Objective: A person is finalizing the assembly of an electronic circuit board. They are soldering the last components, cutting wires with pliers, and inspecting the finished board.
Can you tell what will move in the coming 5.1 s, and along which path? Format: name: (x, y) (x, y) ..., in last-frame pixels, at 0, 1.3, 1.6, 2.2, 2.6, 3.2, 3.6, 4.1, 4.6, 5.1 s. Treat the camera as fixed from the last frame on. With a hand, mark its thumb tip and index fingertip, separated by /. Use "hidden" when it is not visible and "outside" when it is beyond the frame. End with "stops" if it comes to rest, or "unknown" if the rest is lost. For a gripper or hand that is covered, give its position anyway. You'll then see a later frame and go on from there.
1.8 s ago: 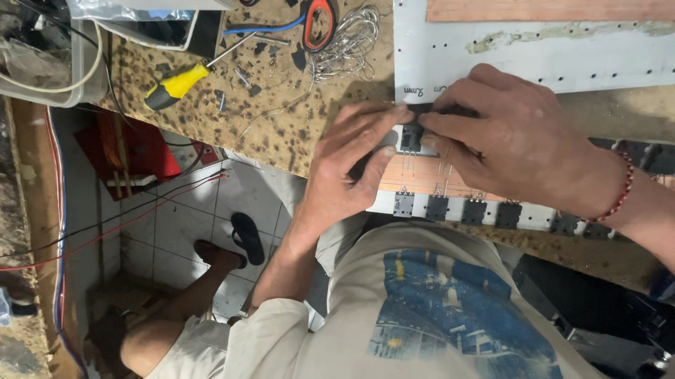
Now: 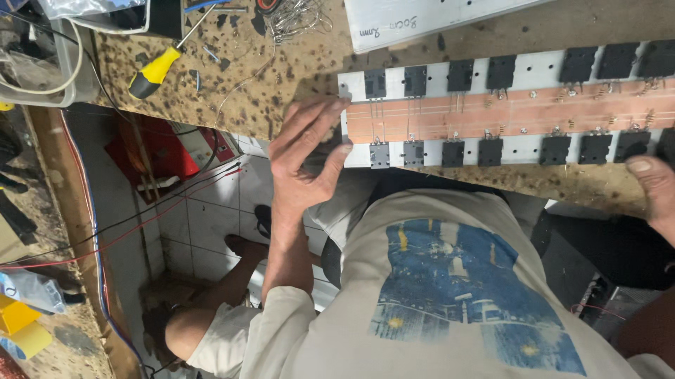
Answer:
copper circuit board on aluminium plate with black transistors: (522, 111) (510, 112) (507, 113) (510, 113) (510, 112) (516, 111) (510, 119) (497, 117) (517, 123) (535, 115)
left hand: (352, 144)/(343, 103) (348, 146)/(342, 114) (351, 144)/(342, 108) (356, 143)/(343, 108) (357, 142)/(345, 107) (356, 143)/(345, 107) (348, 147)/(336, 114) (345, 141)/(335, 103) (342, 146)/(327, 105) (660, 89)/outside
right hand: (673, 158)/(669, 148) (612, 164)/outside (615, 168)/outside (623, 168)/outside (623, 165)/outside outside outside outside outside outside

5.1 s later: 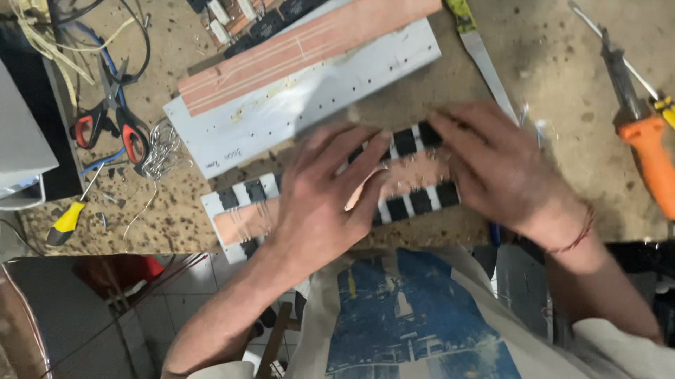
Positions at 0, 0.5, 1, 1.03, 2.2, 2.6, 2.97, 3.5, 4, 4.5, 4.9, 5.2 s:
copper circuit board on aluminium plate with black transistors: (335, 196) (332, 188) (328, 191) (328, 191) (325, 190) (321, 191) (325, 195) (337, 184) (339, 186) (332, 185) (324, 194) (324, 193)
left hand: (386, 171)/(386, 146) (401, 150)/(399, 116) (414, 160)/(403, 118) (415, 160)/(403, 117) (412, 134)/(403, 113) (412, 139)/(402, 118) (414, 147)/(401, 119) (417, 160)/(408, 115) (402, 165)/(401, 115) (360, 169)/(348, 129) (362, 161)/(373, 137) (380, 165)/(374, 131)
right hand: (444, 149)/(434, 116) (439, 146)/(421, 108) (437, 142)/(417, 110) (436, 142)/(416, 111) (433, 137)/(416, 112) (431, 139)/(418, 118) (436, 142)/(416, 115) (482, 136)/(476, 91) (472, 147)/(466, 116) (448, 141)/(447, 112) (406, 147)/(399, 124) (413, 147)/(396, 121)

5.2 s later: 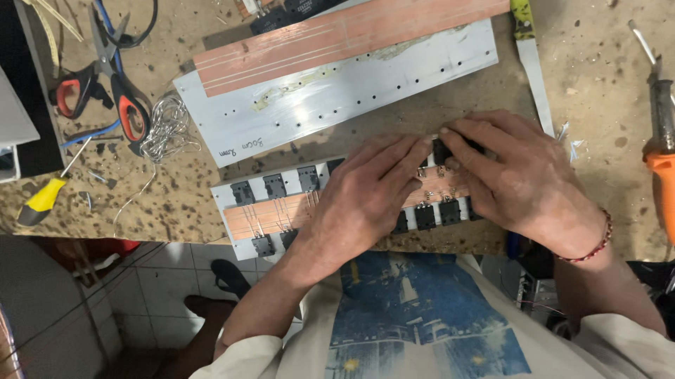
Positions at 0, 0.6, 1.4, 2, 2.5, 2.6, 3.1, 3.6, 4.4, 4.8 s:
copper circuit board on aluminium plate with black transistors: (352, 198) (354, 207) (353, 205) (354, 206) (352, 209) (353, 209) (362, 207) (363, 205) (371, 205) (371, 202)
left hand: (423, 178)/(425, 144) (394, 183)/(406, 151) (375, 169)/(402, 145) (381, 167)/(401, 144) (383, 172)/(401, 149) (383, 173)/(403, 149) (379, 173)/(403, 143) (392, 173)/(405, 147) stops
right hand: (456, 162)/(444, 133) (429, 170)/(417, 144) (426, 165)/(431, 141) (424, 165)/(420, 144) (431, 167)/(419, 140) (436, 167)/(414, 144) (448, 174)/(444, 126) (460, 171)/(448, 139) (469, 171)/(452, 132) (493, 163)/(486, 132)

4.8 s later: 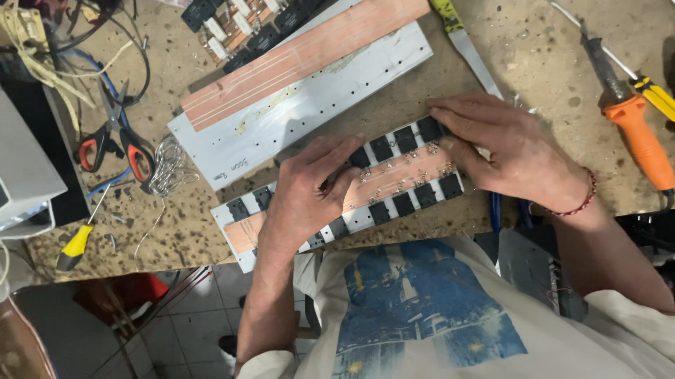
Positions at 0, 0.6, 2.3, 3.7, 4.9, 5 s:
copper circuit board on aluminium plate with black transistors: (340, 195) (329, 202) (332, 203) (321, 205) (325, 198) (329, 192)
left hand: (356, 169)/(361, 141) (258, 220)/(260, 194) (267, 277)/(227, 257) (319, 249)/(258, 238) (316, 241)/(265, 221) (319, 240)/(270, 221)
right hand: (444, 142)/(430, 116) (473, 147)/(463, 130) (449, 168)/(453, 139) (333, 241)/(337, 226) (327, 234)/(335, 225) (337, 238)/(341, 230)

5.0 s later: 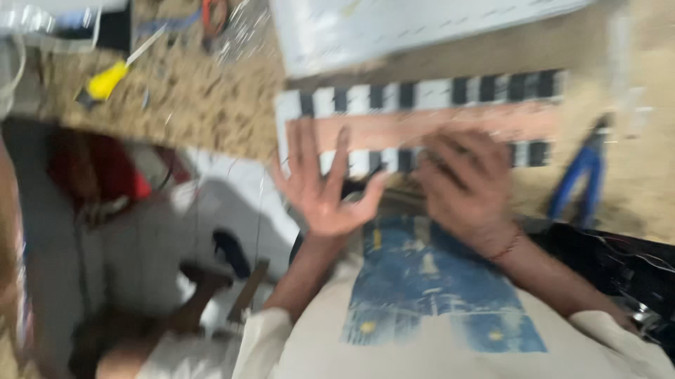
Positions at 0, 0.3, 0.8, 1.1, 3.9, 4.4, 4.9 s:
copper circuit board on aluminium plate with black transistors: (420, 124) (408, 131) (418, 140) stops
left hand: (383, 173)/(346, 134) (391, 192)/(342, 141) (306, 208)/(299, 195) (293, 204)/(287, 197) outside unknown
right hand: (413, 173)/(418, 167) (480, 172)/(498, 146) outside outside (510, 202)/(508, 178) (511, 203)/(508, 178) (522, 194)/(516, 176)

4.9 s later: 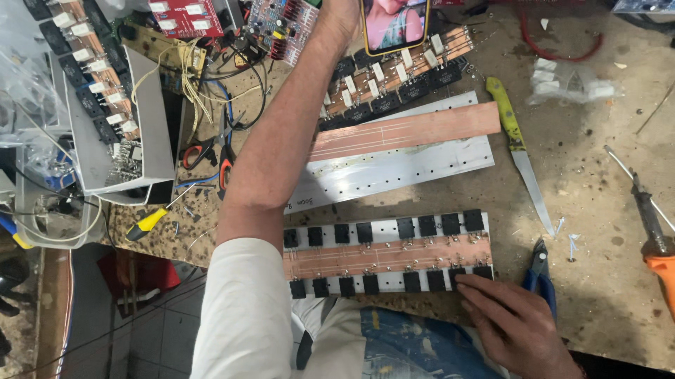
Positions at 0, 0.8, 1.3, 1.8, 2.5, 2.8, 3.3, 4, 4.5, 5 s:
copper circuit board on aluminium plate with black transistors: (385, 256) (385, 256) (385, 256) (385, 256) (385, 256) (385, 256) (377, 247) (383, 247) (368, 245) (370, 243)
smartphone in yellow case: (397, 11) (406, 7) (410, 7) (410, 7) hidden hidden hidden hidden hidden hidden
left hand: outside (340, 41)/(361, 49) unknown
right hand: (467, 303)/(459, 287) (465, 303)/(459, 288) (463, 308)/(456, 286) (460, 326)/(455, 304) (438, 344)/(430, 322) (435, 332)/(435, 320) (370, 305)/(370, 288) (413, 289)/(410, 287) (472, 282)/(483, 255) (471, 275)/(478, 255)

